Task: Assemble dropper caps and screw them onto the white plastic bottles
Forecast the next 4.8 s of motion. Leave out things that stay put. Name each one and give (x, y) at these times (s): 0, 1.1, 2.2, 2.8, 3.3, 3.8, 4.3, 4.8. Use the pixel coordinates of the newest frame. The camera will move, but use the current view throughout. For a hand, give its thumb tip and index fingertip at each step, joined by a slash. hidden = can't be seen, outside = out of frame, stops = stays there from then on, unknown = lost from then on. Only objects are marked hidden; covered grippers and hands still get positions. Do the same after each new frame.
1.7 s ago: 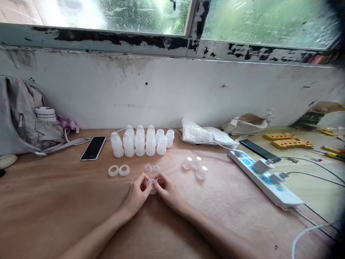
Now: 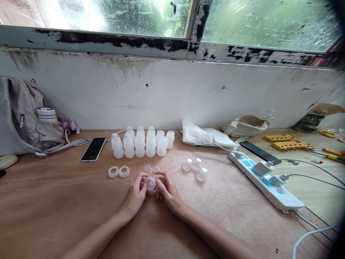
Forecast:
white screw collar with clear nipple: (151, 184) (147, 186) (150, 190) (145, 177) (140, 172) (145, 179) (148, 177) (150, 178)
white plastic bottle: (160, 137) (160, 137) (162, 136) (172, 153) (160, 182) (159, 183) (164, 193) (164, 194)
left hand: (149, 180)/(151, 179) (152, 189)/(149, 183) (152, 193)/(155, 188) (142, 175)/(144, 175) (136, 170)/(137, 170) (144, 176)/(143, 173) (145, 174)/(150, 170) (149, 179)/(149, 169)
right hand: (157, 180)/(154, 174) (155, 182)/(156, 185) (159, 133)/(162, 131) (165, 154)/(168, 145) (156, 190)/(159, 173) (160, 191)/(160, 175) (163, 179)/(154, 190) (160, 186)/(155, 188)

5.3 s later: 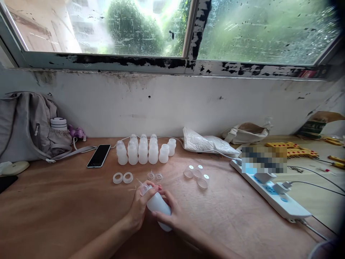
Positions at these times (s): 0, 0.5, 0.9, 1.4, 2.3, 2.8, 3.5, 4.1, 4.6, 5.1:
white screw collar with clear nipple: (147, 192) (147, 191) (144, 197) (144, 204) (153, 170) (159, 169) (163, 182) (166, 194) (168, 203) (169, 193)
white plastic bottle: (160, 210) (158, 204) (162, 222) (163, 232) (157, 187) (148, 181) (147, 186) (150, 194) (151, 204) (154, 196)
clear dome cap: (203, 182) (203, 182) (203, 182) (203, 182) (203, 182) (201, 175) (171, 181) (171, 193) (174, 203) (175, 193)
left hand: (156, 187)/(155, 189) (156, 185)/(155, 185) (155, 193)/(150, 194) (155, 199)/(154, 204) (155, 189)/(156, 180) (148, 182)/(148, 176) (146, 184)/(146, 180) (147, 187)/(148, 187) (146, 193)/(147, 195) (149, 194)/(149, 192)
right hand: (155, 214)/(155, 197) (155, 212)/(156, 192) (157, 213)/(148, 210) (162, 213)/(148, 235) (174, 180)/(172, 178) (191, 174)/(191, 171) (174, 176)/(172, 178) (173, 187)/(169, 191) (172, 198)/(169, 202) (174, 183)/(171, 189)

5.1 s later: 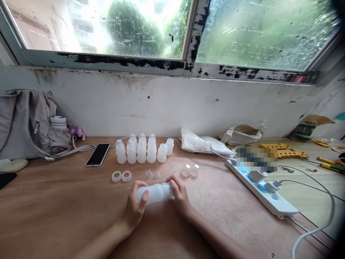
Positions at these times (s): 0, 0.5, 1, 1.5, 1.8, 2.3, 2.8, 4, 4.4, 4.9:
white screw collar with clear nipple: (166, 190) (184, 126) hidden hidden hidden (161, 139) stops
white plastic bottle: (151, 194) (172, 128) (160, 145) stops
clear dome cap: (171, 189) (192, 124) (162, 136) stops
white screw collar ring: (126, 176) (126, 176) (126, 176) (126, 176) (126, 176) (146, 184) (151, 180) (154, 182) (154, 186) (154, 190)
clear silicone nipple: (157, 175) (157, 175) (157, 175) (157, 175) (157, 175) (157, 175) (158, 177) (155, 182) (154, 187) (154, 191)
left hand: (147, 191)/(147, 189) (149, 200)/(155, 185) (140, 190)/(146, 180) (130, 180)/(134, 171) (127, 178)/(126, 167) (147, 188)/(147, 177) (151, 187)/(151, 176) (153, 188)/(155, 178) (155, 183)/(155, 184) (154, 184)/(152, 189)
right hand: (171, 181)/(168, 186) (187, 120)/(188, 118) (160, 136)/(162, 131) (159, 136)/(162, 134) (162, 135)/(164, 132) (159, 179)/(156, 173) (162, 181)/(157, 177) (157, 181)/(155, 178) (156, 181)/(153, 183) (154, 185)/(156, 189)

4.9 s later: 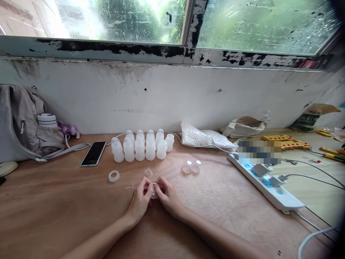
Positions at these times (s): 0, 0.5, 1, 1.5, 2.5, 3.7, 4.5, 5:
white screw collar ring: (154, 191) (153, 184) stops
clear silicone nipple: (154, 192) (153, 187) stops
left hand: (153, 184)/(152, 190) (153, 187)/(153, 182) (153, 188)/(154, 183) (153, 188)/(155, 181) (153, 190)/(155, 186) (152, 186)/(155, 182) (153, 186)/(151, 183) (153, 187)/(151, 185)
right hand: (154, 185)/(156, 190) (155, 187)/(152, 182) stops

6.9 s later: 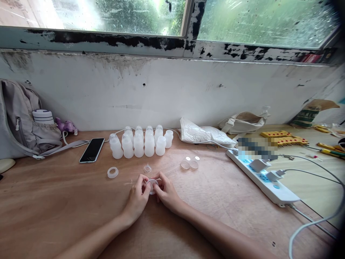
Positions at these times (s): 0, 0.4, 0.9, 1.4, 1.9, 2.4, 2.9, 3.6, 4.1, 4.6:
white screw collar ring: (152, 186) (152, 187) (147, 184) (153, 182) (153, 186) (151, 186) (156, 186) (152, 179) stops
clear silicone nipple: (152, 187) (152, 188) (151, 183) (157, 181) (157, 185) (153, 185) (154, 184) (148, 178) (144, 176) (146, 176)
white plastic bottle: (168, 139) (168, 139) (168, 139) (168, 139) (168, 139) (168, 139) (169, 139) (175, 155) (160, 183) (162, 184)
left hand: (150, 182)/(150, 184) (151, 183)/(149, 185) (151, 182)/(150, 179) (159, 187)/(153, 173) (159, 188)/(160, 179) (155, 189)/(157, 183) (156, 186)/(156, 177) (150, 176)/(151, 176) (147, 176)/(147, 174) (150, 177)/(151, 174)
right hand: (153, 184)/(152, 183) (152, 182)/(150, 183) (155, 177)/(152, 176) (160, 174)/(163, 183) (158, 175)/(164, 187) (162, 171)/(162, 179) (172, 139)/(175, 130) (172, 160)/(174, 147) (159, 190)/(156, 173) (159, 192)/(161, 179)

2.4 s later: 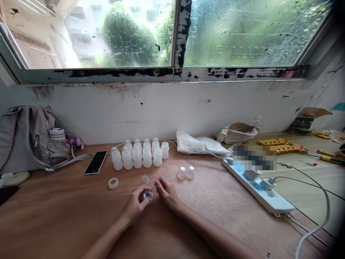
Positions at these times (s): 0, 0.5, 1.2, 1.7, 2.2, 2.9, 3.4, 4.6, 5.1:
white screw collar ring: (147, 195) (151, 195) (148, 188) (146, 188) (148, 188) (152, 189) (147, 184) (144, 204) (151, 181)
clear silicone nipple: (149, 194) (150, 193) (144, 187) (141, 185) (143, 185) (147, 185) (143, 180) (142, 200) (149, 175)
white plastic bottle: (164, 150) (165, 150) (168, 165) (155, 193) (158, 193) (166, 203) (157, 199) (154, 226) (153, 199)
left hand: (151, 198)/(153, 192) (152, 194)/(152, 187) (146, 185)/(148, 186) (143, 185)/(144, 184) (145, 186)/(147, 183) (146, 185)/(153, 182) (147, 183)/(146, 175) (155, 207)/(152, 196) (151, 191)/(155, 182)
right hand: (157, 180)/(158, 188) (168, 151)/(171, 142) (165, 170)/(167, 157) (155, 199)/(152, 182) (154, 201)/(157, 189) (161, 182)/(151, 203) (153, 189)/(153, 191) (149, 242)/(139, 211) (147, 200)/(145, 191)

